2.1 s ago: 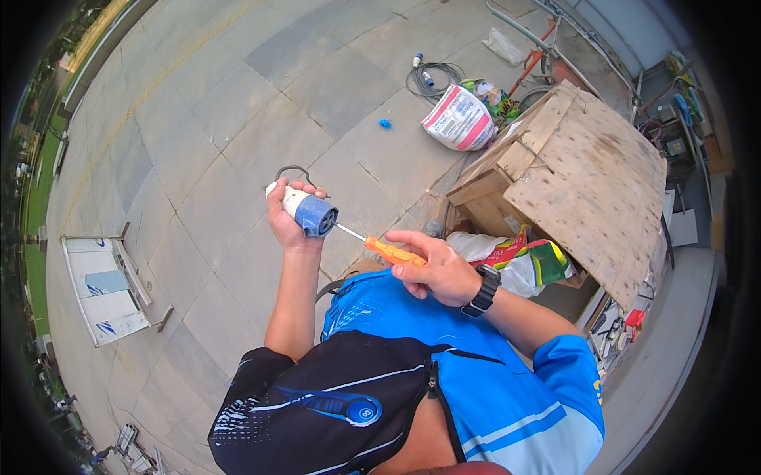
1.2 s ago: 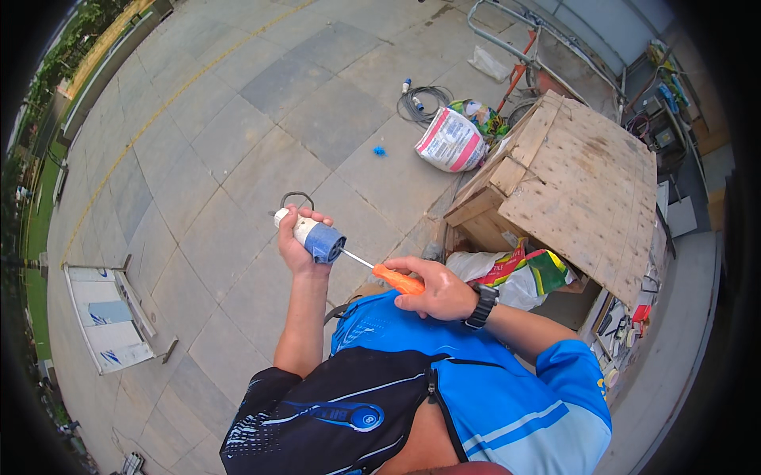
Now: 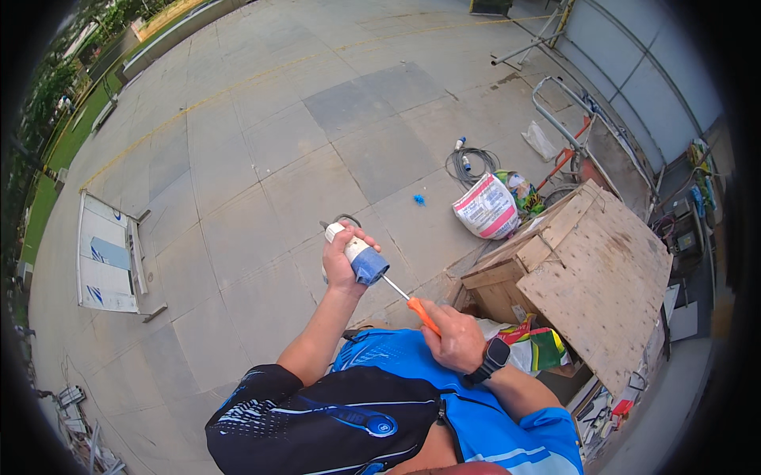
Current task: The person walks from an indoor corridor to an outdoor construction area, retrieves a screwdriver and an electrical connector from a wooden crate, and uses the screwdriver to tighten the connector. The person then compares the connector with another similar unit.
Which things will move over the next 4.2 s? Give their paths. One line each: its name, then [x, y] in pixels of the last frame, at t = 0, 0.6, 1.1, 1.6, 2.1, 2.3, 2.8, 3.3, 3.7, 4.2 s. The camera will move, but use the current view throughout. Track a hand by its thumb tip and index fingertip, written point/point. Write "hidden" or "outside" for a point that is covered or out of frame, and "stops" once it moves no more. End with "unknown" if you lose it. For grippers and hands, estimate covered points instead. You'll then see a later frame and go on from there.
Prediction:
blue and white electrical connector with short cable: [360, 255] [365, 234] [411, 157] [446, 117] [462, 94] [464, 88] [463, 89] [459, 92] stops
orange-handled screwdriver: [416, 306] [429, 279] [485, 184] [501, 143] [494, 108] [491, 105] [489, 109] [491, 97] [491, 94] [494, 86]
left hand: [347, 229]/[347, 224] [353, 204]/[358, 207] [400, 130]/[404, 135] [437, 95]/[439, 99] [459, 77]/[458, 82] [461, 72]/[462, 77] [461, 76]/[460, 79] [455, 80]/[459, 84] stops
right hand: [421, 334]/[414, 306] [437, 296]/[435, 270] [497, 198]/[495, 176] [520, 152]/[512, 145] [503, 116]/[505, 109] [498, 110]/[498, 108] [498, 110]/[498, 121] [496, 104]/[507, 106] [500, 103]/[506, 99] [498, 96]/[504, 88]

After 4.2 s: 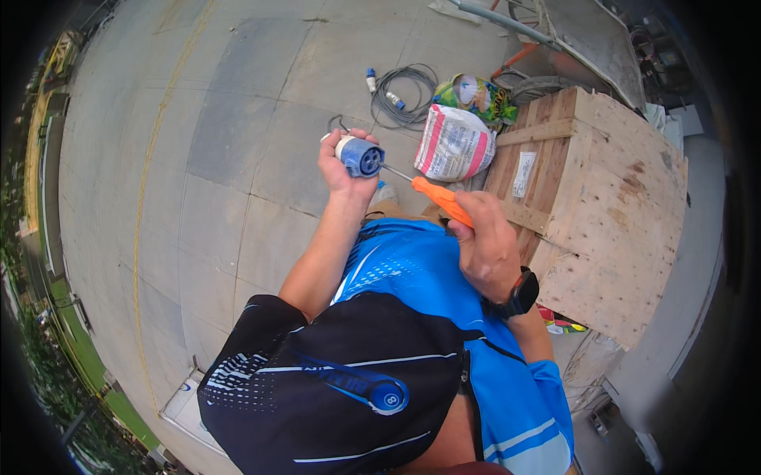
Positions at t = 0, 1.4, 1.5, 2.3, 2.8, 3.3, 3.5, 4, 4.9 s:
blue and white electrical connector with short cable: [358, 156] [377, 126] [388, 119] [466, 96] [462, 104] [462, 116] [478, 134] [489, 142] [488, 144]
orange-handled screwdriver: [430, 191] [462, 176] [493, 176] [560, 159] [547, 177] [539, 201] [544, 223] [563, 232] [561, 224]
left hand: [332, 131]/[343, 133] [369, 95]/[383, 104] [380, 89]/[394, 99] [470, 69]/[478, 83] [475, 83]/[479, 98] [471, 89]/[479, 105] [487, 105]/[495, 122] [499, 113]/[505, 128] [503, 117]/[513, 138]
right hand: [453, 226]/[457, 196] [456, 205]/[465, 182] [477, 194]/[496, 168] [549, 170]/[568, 157] [527, 176]/[559, 175] [527, 219]/[544, 207] [526, 246]/[560, 234] [543, 249]/[585, 247] [523, 238]/[576, 231]

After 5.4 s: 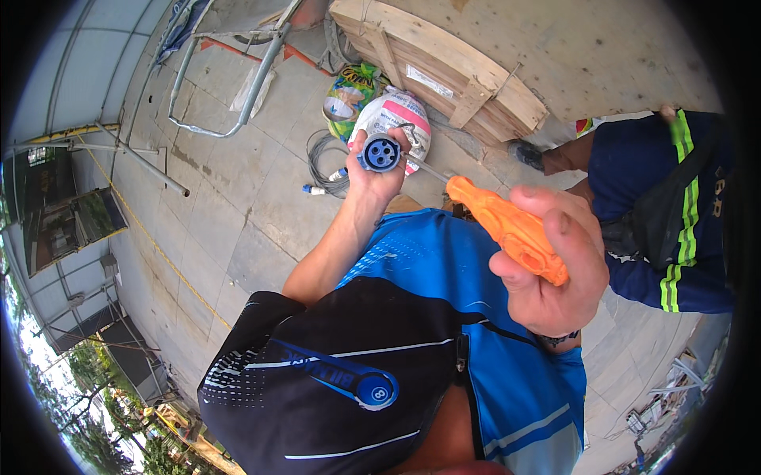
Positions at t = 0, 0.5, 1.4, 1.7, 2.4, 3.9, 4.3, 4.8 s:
blue and white electrical connector with short cable: [379, 153] [380, 153] [403, 152] [416, 161] [406, 200] [424, 191] [423, 205] [423, 208]
orange-handled screwdriver: [487, 211] [577, 205] [441, 182] hidden hidden hidden hidden hidden
left hand: [355, 132]/[379, 130] [356, 131]/[384, 125] [382, 119]/[390, 120] [389, 128]/[389, 131] [392, 174]/[391, 160] [379, 154]/[407, 130] [366, 172]/[409, 144] [369, 176]/[411, 147]
right hand: [493, 256]/[542, 205] [575, 203]/[597, 165] [401, 193]/[424, 141] [422, 194]/[438, 157] [419, 242]/[420, 198] [427, 234]/[442, 197] [425, 251]/[443, 220] [424, 248]/[443, 230]

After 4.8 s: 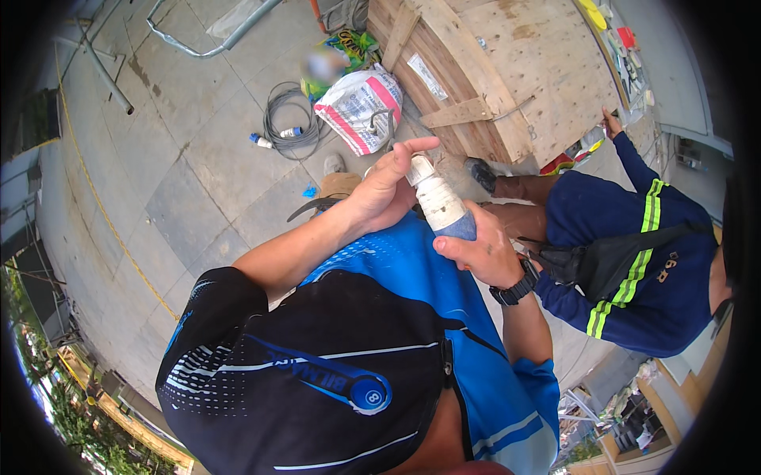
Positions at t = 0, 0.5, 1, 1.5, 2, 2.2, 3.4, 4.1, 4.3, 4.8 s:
blue and white electrical connector with short cable: [441, 203] [455, 208] [474, 242] [480, 249] [492, 186] [483, 162] [448, 169] [476, 117] [497, 104] [514, 88]
orange-handled screwdriver: hidden hidden hidden hidden hidden hidden [563, 167] [510, 189] [539, 183] [552, 151]
left hand: [407, 157]/[440, 142] [409, 184]/[410, 137] [433, 215]/[432, 200] [424, 218]/[421, 207] [459, 140]/[456, 122] [460, 145]/[456, 123] [466, 186]/[467, 161] [470, 131]/[480, 118] [496, 117]/[504, 110] [509, 95]/[515, 79]
right hand: [436, 241]/[446, 227] [449, 244]/[453, 229] [470, 284]/[472, 234] [476, 292]/[475, 245] [489, 228]/[483, 198] [477, 200]/[474, 176] [641, 174]/[634, 164] [519, 217]/[514, 186] [542, 203]/[539, 181] [548, 164]/[559, 151]

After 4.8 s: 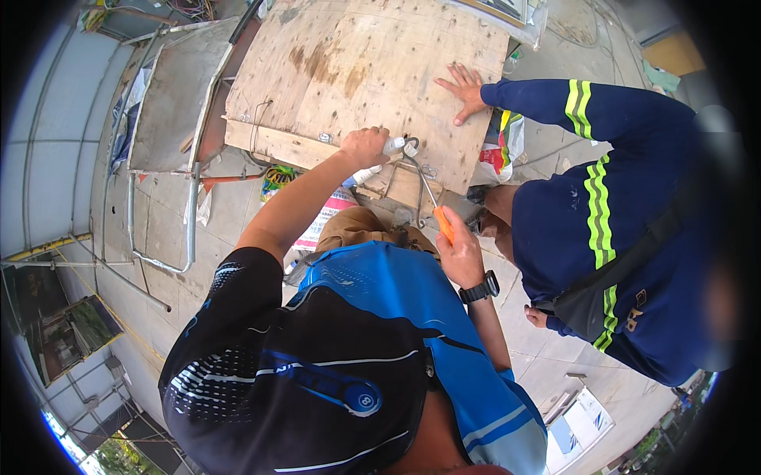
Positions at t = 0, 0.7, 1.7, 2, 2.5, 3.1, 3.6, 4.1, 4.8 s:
orange-handled screwdriver: [439, 214] [408, 151] [404, 154] [408, 153] [412, 142] [407, 145] [415, 155] [415, 133] [415, 165]
left hand: [387, 160]/[383, 135] [399, 151]/[387, 138] [393, 166]/[383, 152] [391, 167]/[382, 152] [391, 161]/[379, 149] stops
right hand: [441, 233]/[448, 206] [415, 161]/[417, 151] [409, 174]/[412, 169] [415, 170]/[417, 163] [420, 160]/[420, 156] [417, 170]/[414, 160] [422, 171]/[422, 167] [430, 152]/[425, 147] [418, 184]/[420, 173]

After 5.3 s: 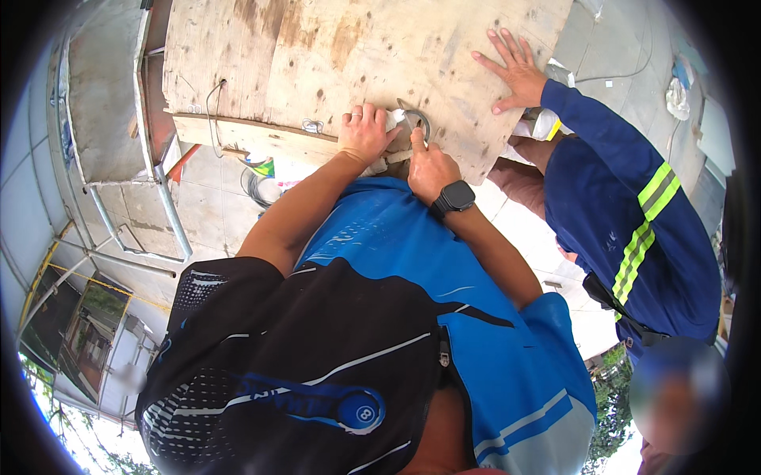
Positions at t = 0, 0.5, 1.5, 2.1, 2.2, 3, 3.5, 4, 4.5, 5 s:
blue and white electrical connector with short cable: [390, 120] [392, 123] [391, 127] [392, 128] [391, 123] [386, 176] [392, 297] [372, 219] [355, 154] [365, 155]
orange-handled screwdriver: [417, 138] [441, 154] [423, 163] [417, 149] [418, 147] [424, 119] [424, 119] [424, 119] [424, 119] [429, 113]
left hand: [398, 130]/[378, 116] [399, 134]/[380, 119] [397, 138]/[380, 122] [397, 133]/[380, 119] [396, 135]/[381, 117] [373, 188]/[390, 156] [353, 308]/[381, 295] [355, 267]/[370, 196] [298, 120]/[363, 108] [316, 114]/[366, 92]
right hand: [417, 161]/[421, 132] [447, 168]/[444, 143] [421, 179]/[426, 155] [416, 165]/[418, 136] [419, 162]/[423, 133] [380, 194]/[391, 151] [405, 318]/[416, 278] [387, 244]/[416, 197] [438, 136]/[450, 127] [435, 133]/[443, 119]

